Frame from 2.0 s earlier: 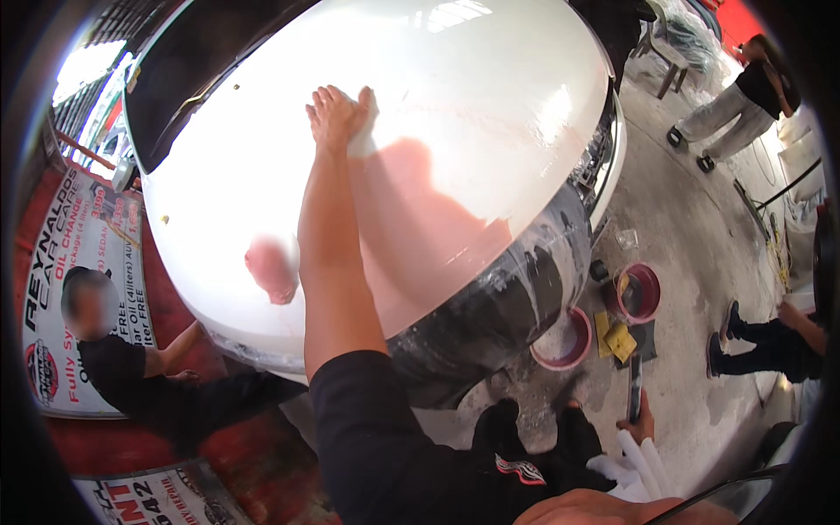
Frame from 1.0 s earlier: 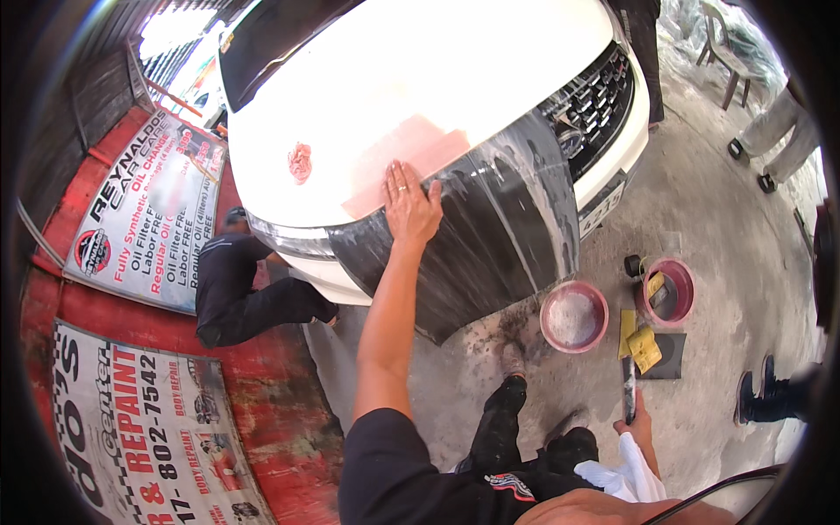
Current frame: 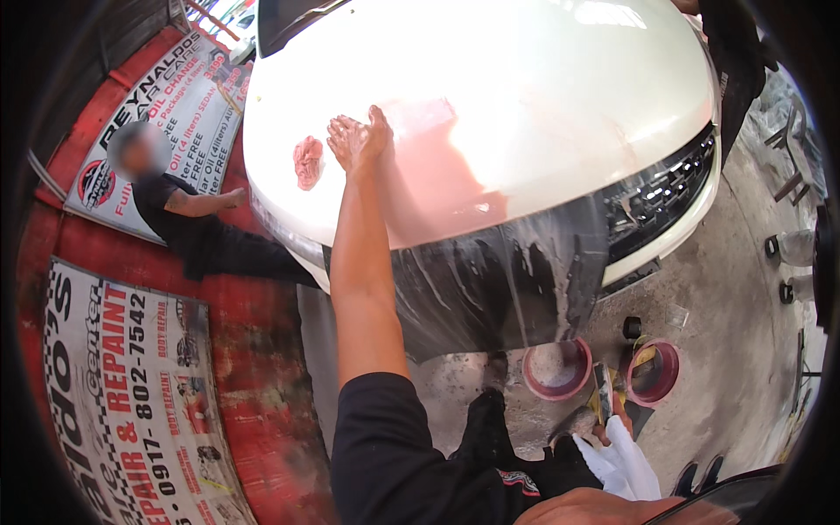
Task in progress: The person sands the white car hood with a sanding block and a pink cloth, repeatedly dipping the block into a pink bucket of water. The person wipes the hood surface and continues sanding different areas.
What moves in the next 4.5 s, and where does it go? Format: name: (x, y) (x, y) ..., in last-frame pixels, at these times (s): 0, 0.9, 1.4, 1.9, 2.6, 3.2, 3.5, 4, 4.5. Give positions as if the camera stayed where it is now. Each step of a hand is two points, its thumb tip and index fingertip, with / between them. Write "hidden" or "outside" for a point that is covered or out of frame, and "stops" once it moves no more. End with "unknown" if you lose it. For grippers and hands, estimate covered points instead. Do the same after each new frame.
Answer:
pink cloth: (307, 161) (307, 161) (307, 161) (307, 161) (307, 161) (323, 156) (351, 216) (550, 364) (530, 370)
long wooden sanding block: (604, 394) (604, 394) (513, 404) (486, 407) (472, 417) (479, 402) (506, 422) (559, 365) (551, 378)
left hand: (375, 111)/(336, 120) (532, 151)/(522, 107) (460, 228)/(484, 172) (346, 260)/(367, 215) (451, 223)/(479, 170) (343, 178)/(337, 144) (360, 220)/(364, 211) (547, 350)/(547, 349) (541, 357)/(544, 365)
right hand: (606, 436)/(617, 410) (590, 425)/(614, 396) (482, 425)/(518, 407) (455, 428)/(494, 414) (438, 434)/(479, 425) (455, 417)/(477, 415) (501, 427)/(525, 421) (552, 364)/(557, 357) (551, 365)/(551, 370)

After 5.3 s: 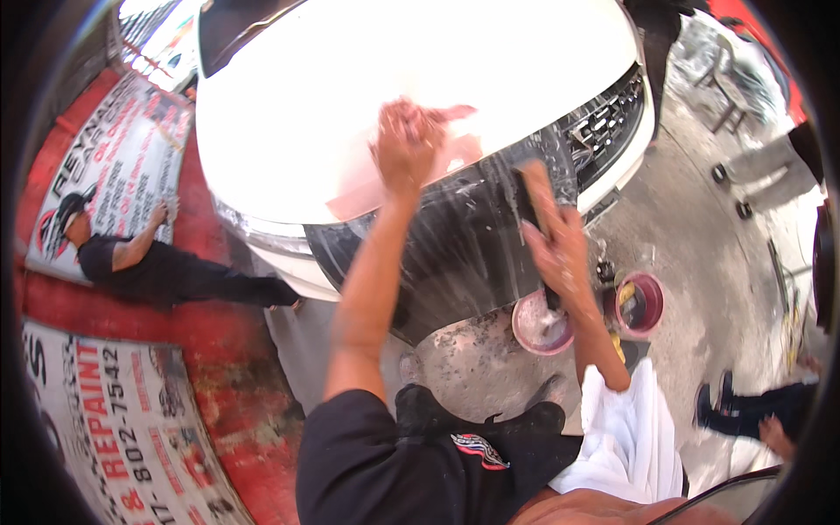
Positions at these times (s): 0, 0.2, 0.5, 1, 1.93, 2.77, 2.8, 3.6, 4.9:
pink cloth: (423, 121) (360, 101) (349, 98) (348, 86) (344, 89) (343, 92) (341, 91) (339, 78) (304, 58)
long wooden sanding block: (543, 217) (455, 171) (459, 151) (446, 129) (463, 182) (381, 219) (375, 221) (448, 129) (393, 92)
left hand: (442, 123)/(431, 106) (378, 113)/(371, 85) (373, 101)/(371, 86) (367, 94)/(372, 72) (365, 93)/(368, 75) (365, 92)/(368, 71) (364, 92)/(368, 72) (350, 72)/(359, 64) (326, 54)/(334, 46)
right hand: (530, 229)/(544, 192) (443, 172)/(454, 135) (447, 133)/(461, 105) (425, 118)/(442, 106) (465, 166)/(471, 132) (404, 142)/(419, 130) (404, 143)/(418, 131) (438, 125)/(447, 105) (384, 90)/(388, 67)

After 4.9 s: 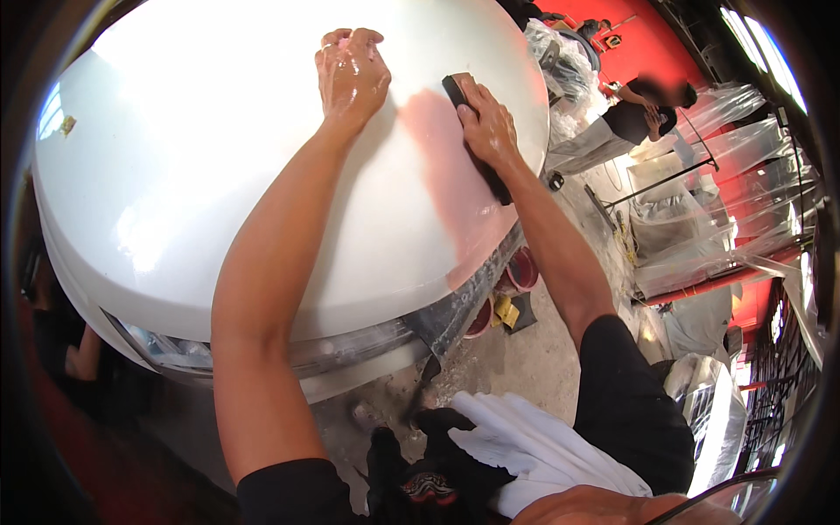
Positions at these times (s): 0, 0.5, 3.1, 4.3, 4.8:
pink cloth: (349, 46) (300, 45) (304, 56) (331, 53) (299, 59)
long wooden sanding block: (475, 140) (428, 208) (385, 172) (445, 111) (424, 160)
left hand: (364, 52)/(372, 44) (318, 44)/(326, 35) (321, 49)/(323, 45) (337, 48)/(333, 42) (309, 53)/(308, 48)
right hand: (464, 135)/(457, 105) (421, 186)/(408, 149) (374, 164)/(363, 128) (409, 143)/(394, 111) (408, 161)/(390, 128)

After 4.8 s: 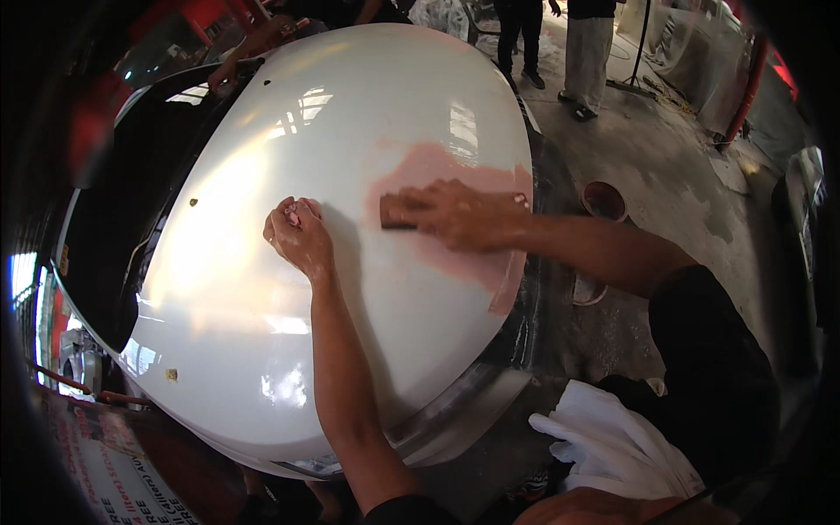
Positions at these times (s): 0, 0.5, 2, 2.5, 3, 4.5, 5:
pink cloth: (299, 213) (320, 192) (319, 183) (301, 198) (308, 188) (316, 185) (305, 200)
long wooden sanding block: (440, 213) (471, 136) (444, 165) (465, 259) (413, 195) (436, 162) (504, 255)
left hand: (301, 204)/(298, 200) (321, 184)/(323, 183) (322, 183)/(319, 174) (312, 190)/(310, 179) (313, 183)/(311, 175) (319, 186)/(319, 176) (306, 197)/(304, 187)
right hand: (430, 222)/(396, 212) (459, 147)/(438, 124) (425, 168)/(401, 144) (452, 247)/(420, 234) (402, 205)/(369, 194) (432, 175)/(406, 156) (493, 242)/(464, 219)

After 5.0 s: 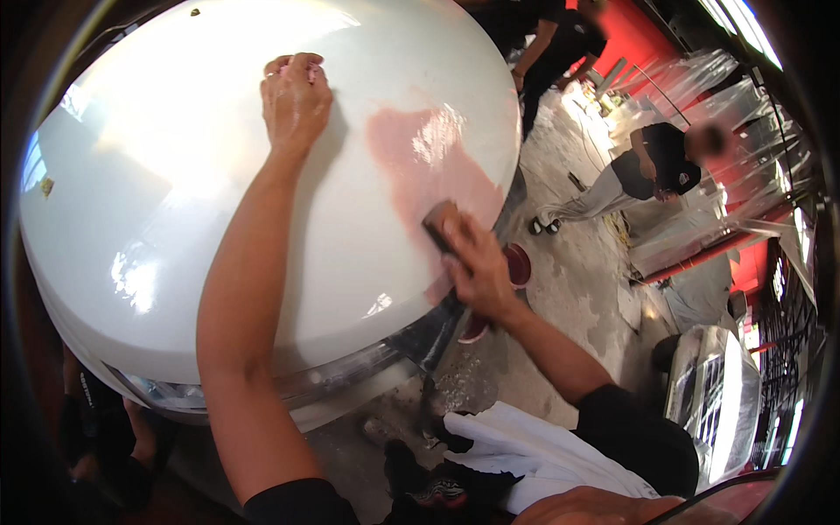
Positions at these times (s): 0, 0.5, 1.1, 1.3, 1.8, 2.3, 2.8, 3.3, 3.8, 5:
pink cloth: (307, 74) (319, 73) (313, 72) (330, 70) (335, 68) (314, 73) (337, 66) (333, 69) (315, 74) (324, 64)
long wooden sanding block: (458, 252) (500, 232) (466, 284) (513, 226) (513, 212) (461, 270) (508, 197) (514, 221) (491, 254) (445, 178)
left hand: (313, 70)/(317, 62) (323, 68)/(316, 65) (324, 66)/(312, 57) (336, 59)/(331, 54) (341, 67)/(335, 59) (327, 70)/(322, 63) (339, 69)/(340, 58) (341, 68)/(338, 62) (327, 71)/(325, 62) (343, 67)/(344, 59)
right hand: (452, 234)/(445, 197) (488, 231)/(491, 197) (475, 254)/(478, 221) (499, 215)/(503, 187) (507, 198)/(509, 172) (468, 256)/(460, 226) (495, 179)/(497, 152) (511, 204)/(515, 178) (496, 229)/(500, 199) (430, 169)/(414, 134)

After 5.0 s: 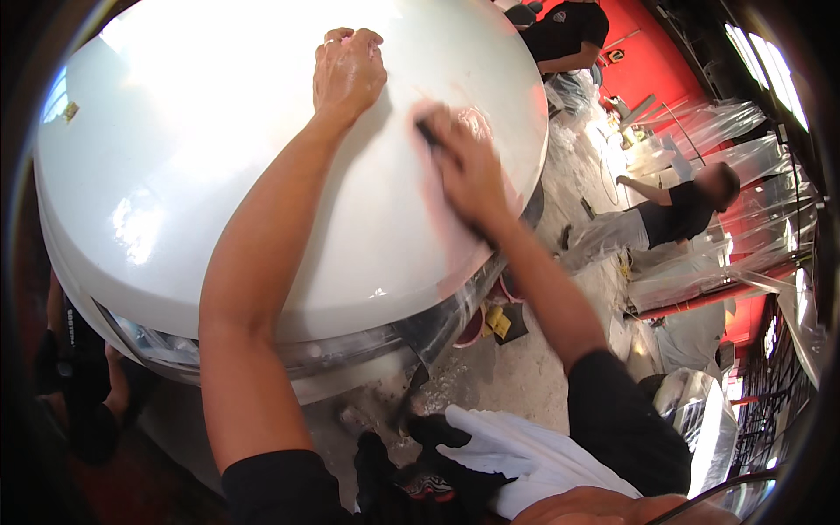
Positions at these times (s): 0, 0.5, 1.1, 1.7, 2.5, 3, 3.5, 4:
pink cloth: (352, 45) (366, 44) (334, 73) stops
long wooden sanding block: (453, 172) (453, 133) (466, 208) (478, 167) (498, 213) (452, 245) (434, 158) (436, 125)
left hand: (370, 51)/(372, 44) (377, 51)/(379, 43) (405, 90)/(409, 73) (408, 114)/(410, 100) (426, 169)/(436, 147) (407, 85)/(406, 75) outside/(402, 28) outside/(399, 26)
right hand: (439, 162)/(429, 125) (438, 129)/(423, 99) (468, 199)/(460, 168) (475, 169)/(479, 136) (490, 210)/(503, 179) (438, 236)/(438, 198) (424, 165)/(413, 125) (420, 129)/(409, 92)

